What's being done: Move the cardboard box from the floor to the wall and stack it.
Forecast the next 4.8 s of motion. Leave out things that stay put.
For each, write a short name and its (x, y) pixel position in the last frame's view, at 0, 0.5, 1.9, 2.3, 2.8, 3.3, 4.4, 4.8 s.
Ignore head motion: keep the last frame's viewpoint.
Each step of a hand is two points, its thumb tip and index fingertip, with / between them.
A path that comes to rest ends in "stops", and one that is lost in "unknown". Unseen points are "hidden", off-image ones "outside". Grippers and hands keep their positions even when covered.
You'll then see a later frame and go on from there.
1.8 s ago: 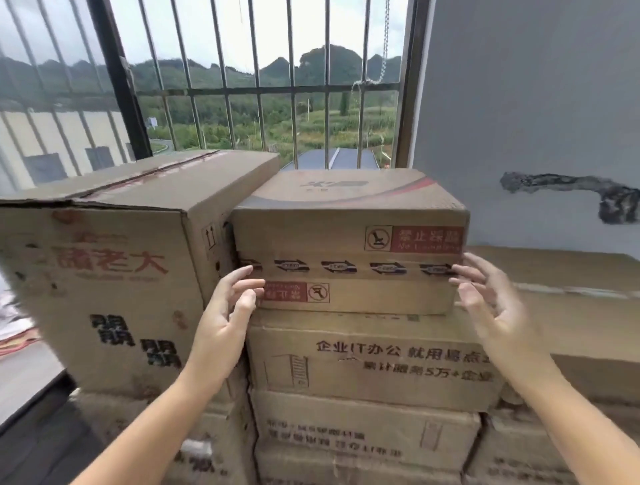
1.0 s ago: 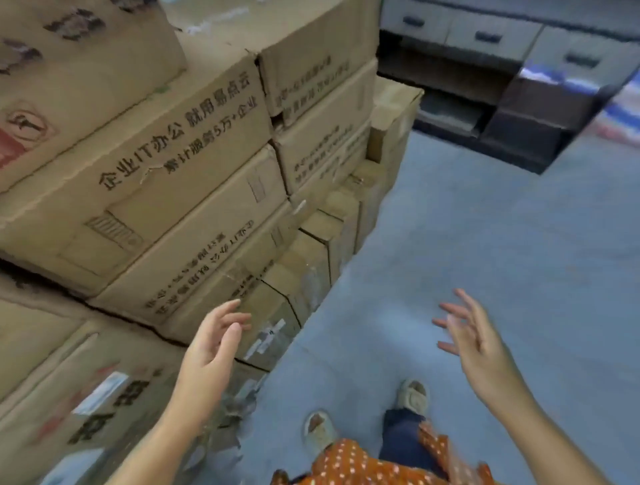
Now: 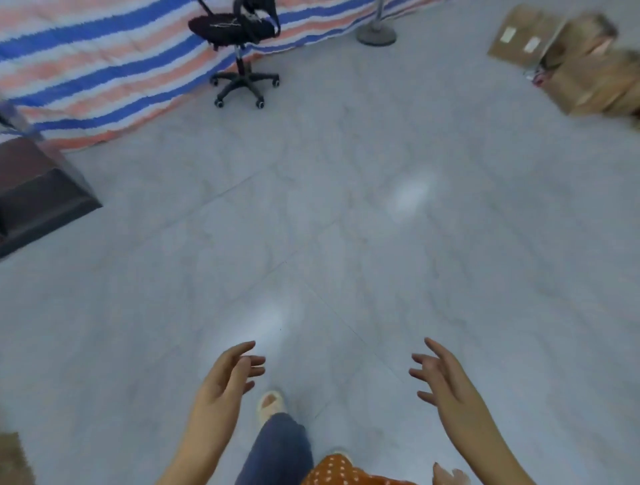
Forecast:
left hand: (242, 359)/(258, 348) (266, 167)/(279, 161) (473, 15)/(482, 15) (536, 1)/(544, 3) outside outside outside outside
right hand: (424, 361)/(421, 337) (392, 196)/(397, 187) (553, 50)/(558, 48) (617, 43)/(616, 47) outside outside outside outside

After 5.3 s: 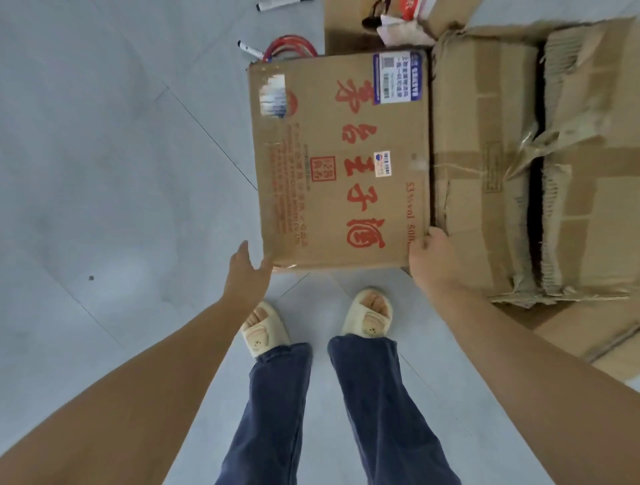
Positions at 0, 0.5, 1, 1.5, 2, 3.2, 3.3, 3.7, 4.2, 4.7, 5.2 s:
cardboard liquor box with red Chinese calligraphy: (342, 162) (339, 166) (337, 174) (312, 279) (225, 301) outside outside outside outside outside outside
left hand: (269, 251)/(245, 237) (262, 248)/(270, 243) (243, 244)/(253, 244) (127, 324)/(150, 302) unknown
right hand: (416, 238)/(417, 235) (397, 247)/(422, 239) (389, 254)/(386, 245) (426, 276)/(402, 263) unknown

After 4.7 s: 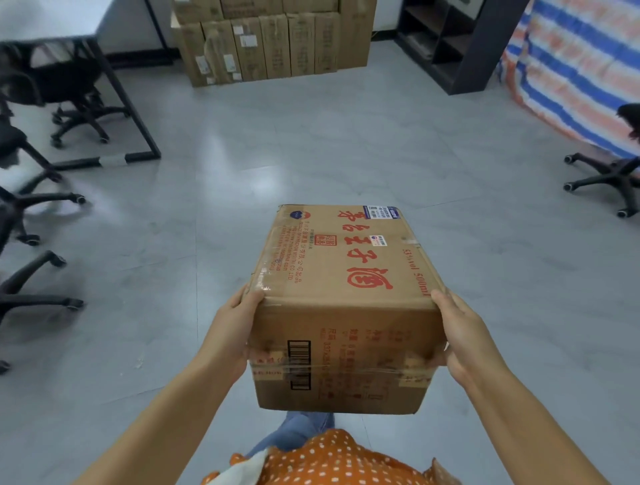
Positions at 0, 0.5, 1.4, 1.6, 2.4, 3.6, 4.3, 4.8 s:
cardboard liquor box with red Chinese calligraphy: (345, 304) (364, 145) (357, 37) (336, 15) outside outside outside outside
left hand: (260, 286)/(271, 276) (305, 140)/(311, 137) (317, 47)/(319, 48) (299, 24)/(302, 26) outside outside outside outside
right hand: (435, 287)/(420, 284) (430, 151)/(419, 149) (394, 37)/(387, 38) (372, 19)/(365, 18) outside outside outside outside

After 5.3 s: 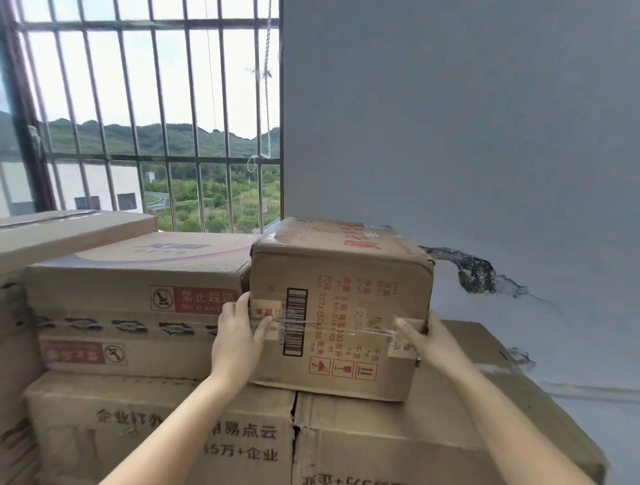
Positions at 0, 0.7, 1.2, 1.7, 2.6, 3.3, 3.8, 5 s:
left hand: (268, 316)/(246, 292) (262, 474)/(268, 431) outside outside unknown
right hand: (393, 317)/(404, 305) outside/(476, 430) outside unknown

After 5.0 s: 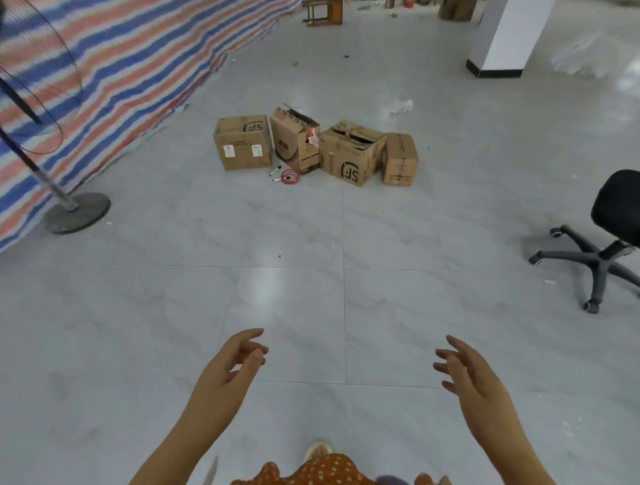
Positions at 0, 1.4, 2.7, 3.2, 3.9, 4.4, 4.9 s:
narrow brown cardboard box with black-printed tape: (399, 159) (399, 159) (399, 159) (400, 167) (415, 107) (395, 86) (375, 87)
left hand: (257, 353)/(267, 333) (380, 99)/(384, 95) (397, 133)/(398, 132) (391, 156)/(389, 164) (403, 92)/(401, 96) (390, 69)/(388, 74) (386, 70)/(382, 76)
right hand: (452, 360)/(443, 338) (454, 103)/(453, 99) (425, 131)/(425, 135) (415, 158)/(415, 161) (432, 88)/(431, 87) (417, 56)/(416, 57) (392, 57)/(392, 57)

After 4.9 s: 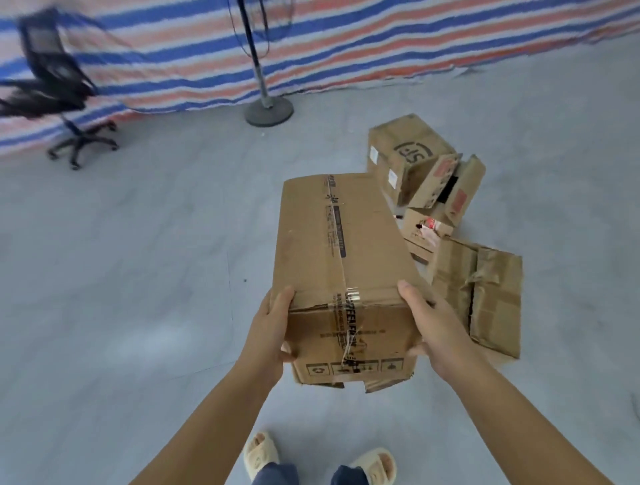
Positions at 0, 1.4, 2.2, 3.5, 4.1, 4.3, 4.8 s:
narrow brown cardboard box with black-printed tape: (345, 280) (1, 310) outside outside outside outside outside
left hand: (288, 286)/(292, 285) outside outside outside outside outside outside
right hand: (400, 280)/(397, 282) outside outside outside outside outside outside

